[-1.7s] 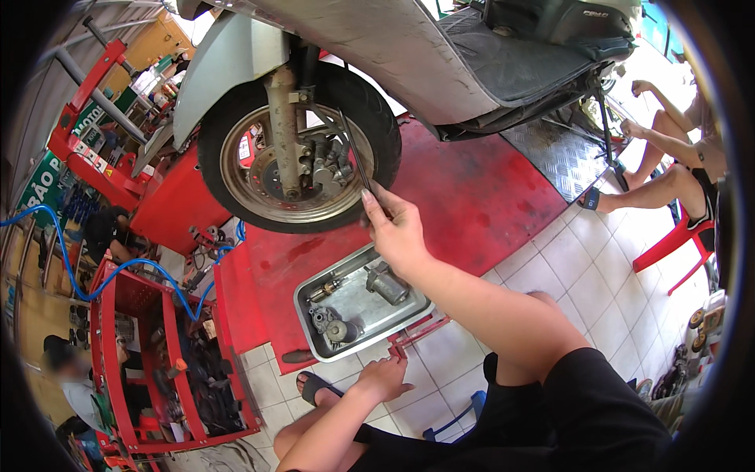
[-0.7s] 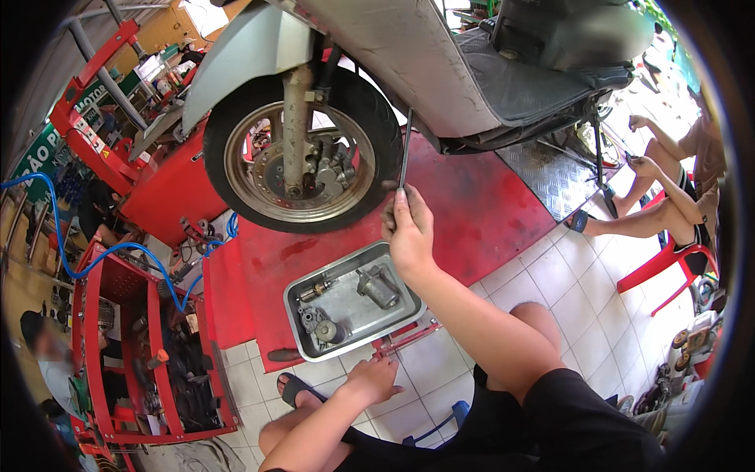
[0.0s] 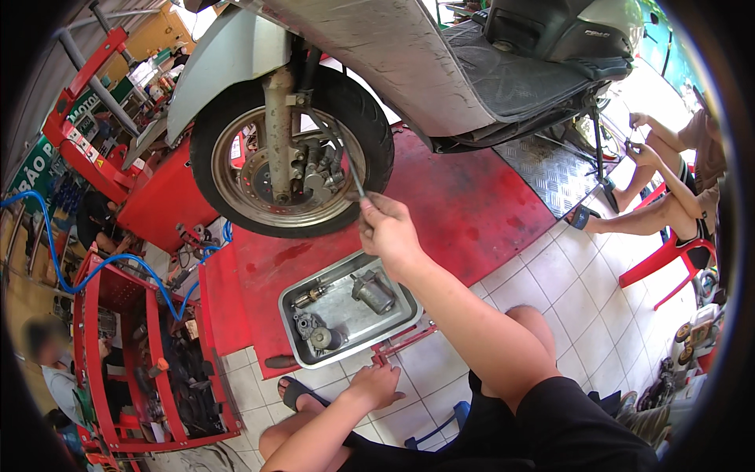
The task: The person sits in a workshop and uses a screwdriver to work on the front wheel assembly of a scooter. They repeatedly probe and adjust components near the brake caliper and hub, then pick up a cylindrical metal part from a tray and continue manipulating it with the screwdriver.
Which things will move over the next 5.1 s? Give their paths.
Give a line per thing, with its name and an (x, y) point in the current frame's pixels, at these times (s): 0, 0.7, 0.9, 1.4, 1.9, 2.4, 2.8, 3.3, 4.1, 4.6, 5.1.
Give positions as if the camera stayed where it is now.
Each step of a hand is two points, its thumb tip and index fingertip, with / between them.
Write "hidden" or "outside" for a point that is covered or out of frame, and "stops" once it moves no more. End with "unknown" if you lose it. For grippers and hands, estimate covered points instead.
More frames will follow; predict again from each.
long-shaft screwdriver: (359, 186) (398, 182) (371, 195) (371, 197) (368, 202) (377, 186) (370, 192) (373, 186) (367, 196) stops
right hand: (364, 199)/(350, 199) (385, 194)/(373, 193) (372, 206)/(360, 212) (371, 211)/(361, 216) (373, 220)/(366, 230) (382, 210)/(375, 214) (377, 211)/(376, 213) (380, 204)/(379, 204) (379, 207)/(373, 213) (373, 215)/(368, 224) (375, 216)/(370, 225)

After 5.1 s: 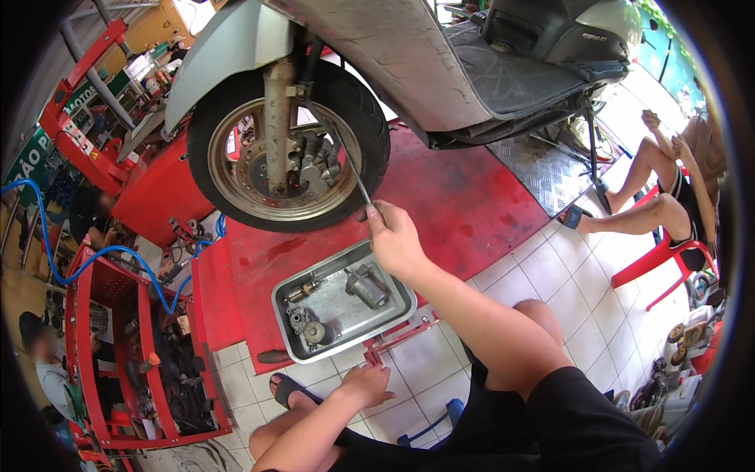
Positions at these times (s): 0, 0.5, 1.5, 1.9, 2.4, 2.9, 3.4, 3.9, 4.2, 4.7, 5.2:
long-shaft screwdriver: (363, 191) (364, 189) (374, 201) (379, 192) (379, 191) (380, 195) (378, 197) (383, 197) (378, 199) (386, 183) (399, 180)
right hand: (370, 209)/(365, 219) (371, 205)/(364, 214) (393, 211)/(400, 212) (397, 205)/(404, 206) (398, 204)/(403, 205) (404, 212)/(406, 209) (407, 224)/(405, 211) (409, 222)/(408, 209) (404, 220)/(405, 212) (407, 194)/(410, 195) (403, 189)/(393, 197)

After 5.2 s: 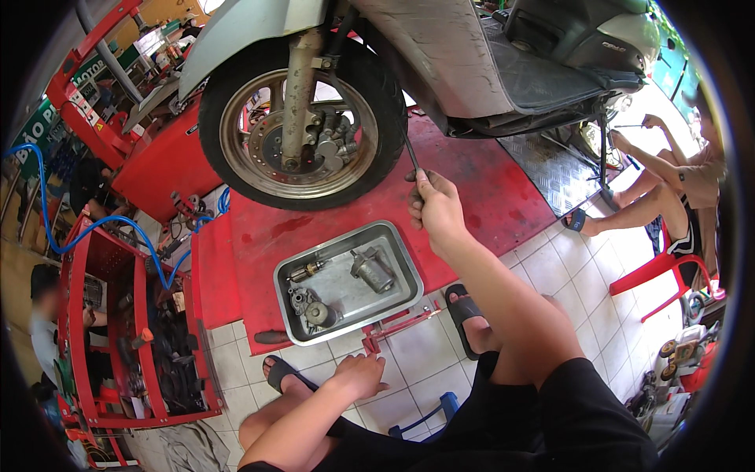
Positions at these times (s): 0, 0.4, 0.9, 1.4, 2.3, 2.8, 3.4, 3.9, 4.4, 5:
long-shaft screwdriver: (415, 164) (387, 181) (450, 189) (445, 185) (439, 177) (435, 186) (458, 177) (417, 185) (419, 182) (423, 164)
right hand: (419, 173)/(408, 180) (392, 190)/(379, 201) (445, 185)/(436, 184) (443, 185)/(434, 179) (428, 176)/(422, 173) (435, 184)/(429, 180) (445, 172)/(438, 174) (414, 176)/(411, 179) (418, 177)/(413, 180) (430, 169)/(424, 170)

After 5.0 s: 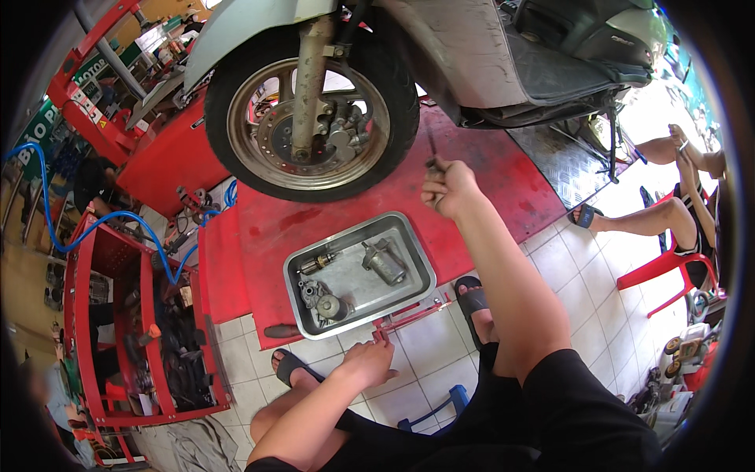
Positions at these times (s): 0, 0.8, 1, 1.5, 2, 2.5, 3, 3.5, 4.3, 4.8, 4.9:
long-shaft screwdriver: (434, 155) (435, 174) (444, 169) (448, 166) (449, 173) (442, 175) (412, 193) (398, 194) (398, 196) (404, 195) (405, 196)
right hand: (441, 160)/(436, 161) (441, 162)/(435, 168) (442, 164)/(436, 166) (444, 162)/(435, 164) (438, 171)/(431, 171) (440, 172)/(434, 172) (405, 199)/(400, 210) (388, 200)/(377, 210) (393, 202)/(384, 214) (400, 205)/(386, 219) (401, 206)/(387, 220)

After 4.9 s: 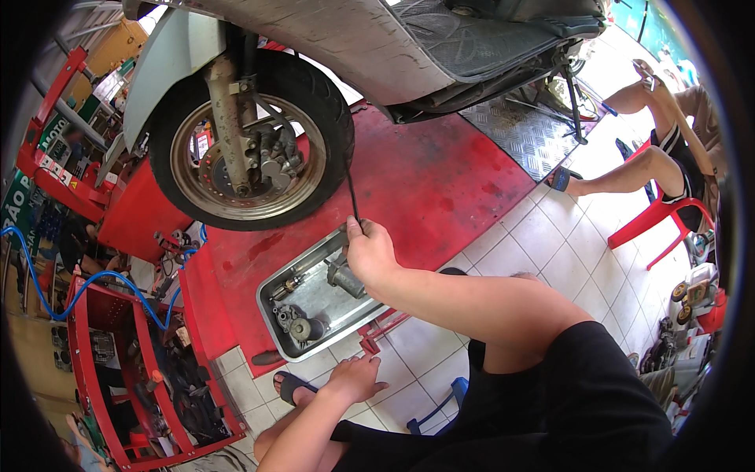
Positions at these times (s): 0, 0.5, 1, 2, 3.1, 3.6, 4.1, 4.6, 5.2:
long-shaft screwdriver: (355, 208) (358, 194) (347, 210) (362, 183) (354, 204) (355, 207) (353, 207) (356, 202) (360, 193)
right hand: (351, 219)/(343, 234) (349, 205)/(343, 221) (334, 221)/(331, 235) (349, 202)/(350, 212) (346, 221)/(355, 224) (347, 228)/(355, 232) (344, 231)/(354, 236) (346, 222)/(356, 226) (349, 216)/(360, 220)

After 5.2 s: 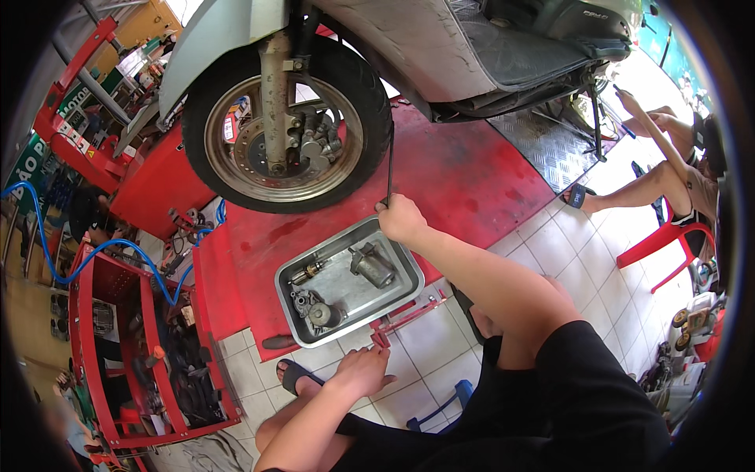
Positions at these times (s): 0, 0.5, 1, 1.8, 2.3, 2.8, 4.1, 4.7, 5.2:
long-shaft screwdriver: (389, 186) (383, 194) (360, 218) (378, 199) (372, 203) (371, 204) (365, 200) (383, 184) (373, 204)
right hand: (377, 207)/(386, 213) (366, 209)/(370, 223) (365, 227)/(372, 231) (369, 214)/(366, 213) (364, 217)/(362, 216) (361, 214)/(359, 216) (352, 209)/(350, 211) (371, 197)/(372, 201) (361, 218)/(364, 220)

